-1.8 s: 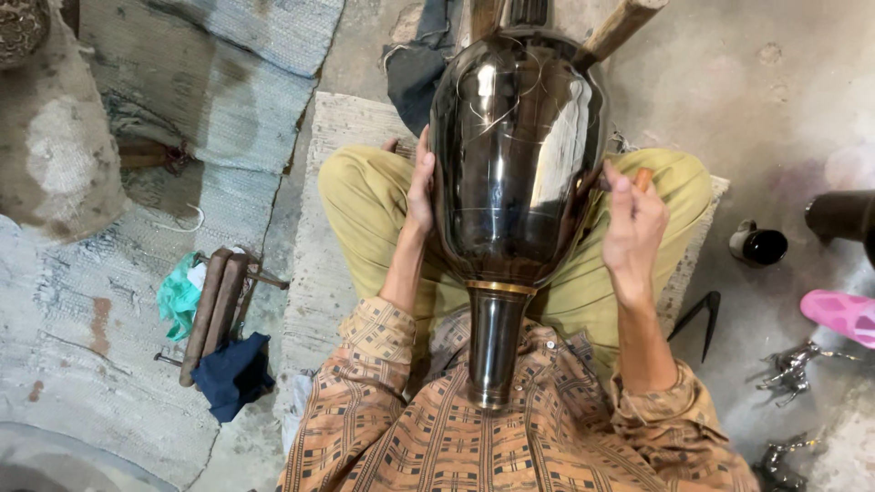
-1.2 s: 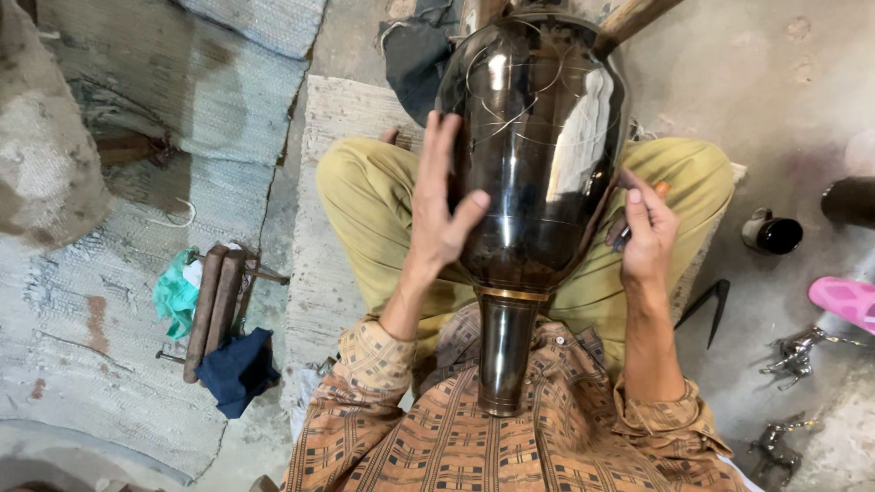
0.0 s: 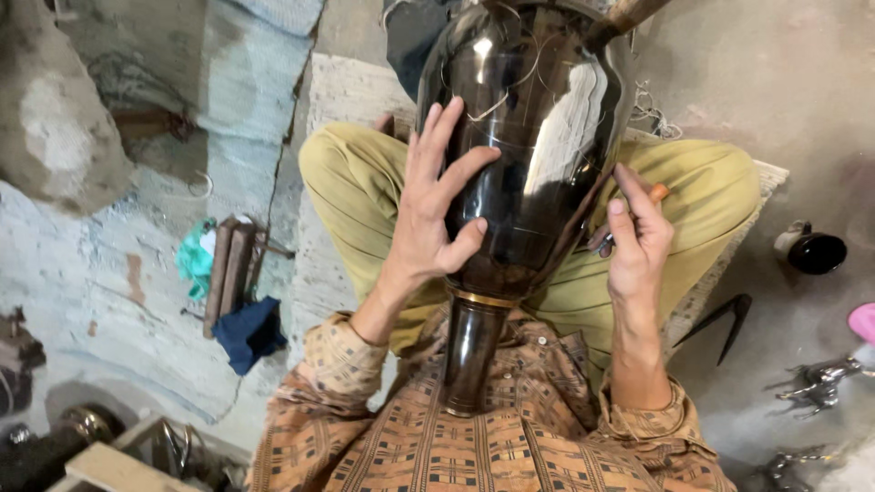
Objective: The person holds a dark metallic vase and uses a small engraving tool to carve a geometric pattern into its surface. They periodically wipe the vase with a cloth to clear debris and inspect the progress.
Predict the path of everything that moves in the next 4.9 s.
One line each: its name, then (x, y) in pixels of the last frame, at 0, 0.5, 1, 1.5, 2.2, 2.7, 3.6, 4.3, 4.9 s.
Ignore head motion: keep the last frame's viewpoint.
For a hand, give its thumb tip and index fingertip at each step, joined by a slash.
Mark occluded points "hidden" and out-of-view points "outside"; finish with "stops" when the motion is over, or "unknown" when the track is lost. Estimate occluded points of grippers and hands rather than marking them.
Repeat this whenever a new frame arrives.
dark metallic vase: (517, 157) (514, 161) (513, 164) (515, 160) (518, 168) (517, 167) (500, 171) stops
orange-handled engraving tool: (633, 219) (633, 207) (635, 221) (632, 224) (633, 228) (632, 237) (615, 181) (581, 188) (559, 186)
left hand: (485, 221)/(492, 153) (495, 228)/(496, 161) (490, 231)/(497, 160) (487, 234)/(507, 163) (488, 248)/(516, 169) (479, 235)/(514, 162) (412, 171)/(406, 105) stops
right hand: (614, 201)/(622, 168) (609, 205)/(629, 163) (612, 212)/(630, 167) (610, 216)/(627, 168) (611, 218)/(628, 170) (609, 231)/(629, 181) (566, 179)/(593, 148) (533, 172)/(550, 158) (508, 165)/(519, 157)

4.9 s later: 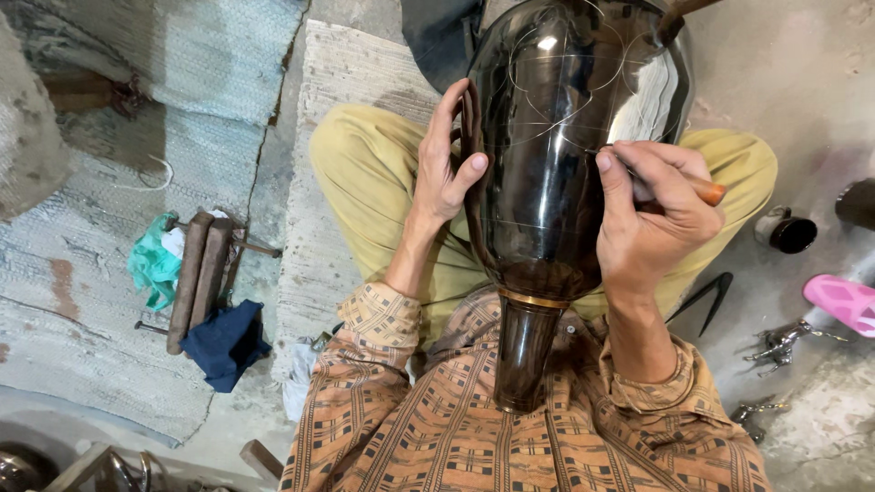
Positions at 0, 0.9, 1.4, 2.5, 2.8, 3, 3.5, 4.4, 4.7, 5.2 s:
orange-handled engraving tool: (662, 174) (635, 179) (699, 154) (692, 141) (689, 144) (690, 143) (685, 153) (677, 174) (675, 179) (671, 191)
right hand: (601, 150)/(620, 143) (585, 163)/(594, 155) (647, 142)/(669, 126) (631, 129)/(644, 133) (629, 132)/(642, 134) (628, 131)/(642, 133) (626, 142)/(638, 145) (618, 167)/(633, 166) (618, 169)/(631, 172) (613, 182)/(627, 184)

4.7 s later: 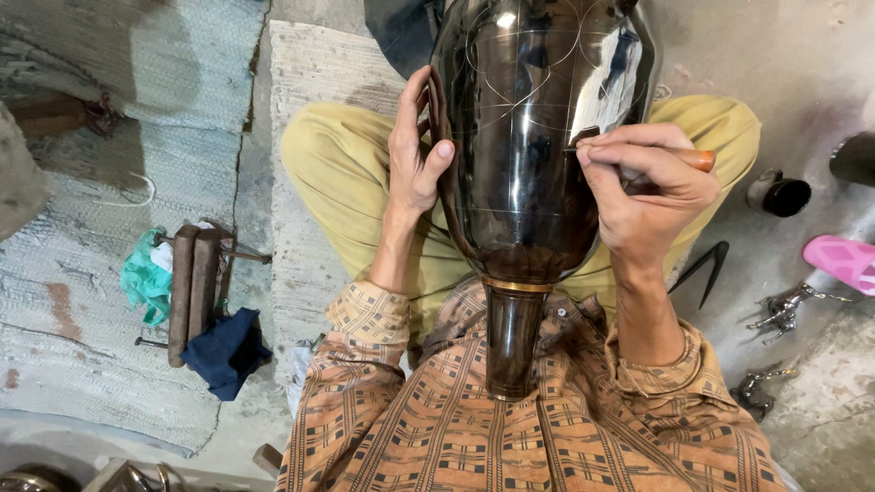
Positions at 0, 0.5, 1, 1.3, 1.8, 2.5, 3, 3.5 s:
orange-handled engraving tool: (641, 154) (638, 168) (637, 170) (637, 180) (632, 193) (626, 217) (637, 210) hidden
right hand: (583, 150)/(595, 152) (579, 163)/(592, 165) (580, 165)/(592, 166) (579, 173)/(589, 176) (578, 187)/(587, 190) (570, 209)/(579, 213) (603, 200)/(606, 200) (644, 137)/(622, 183)

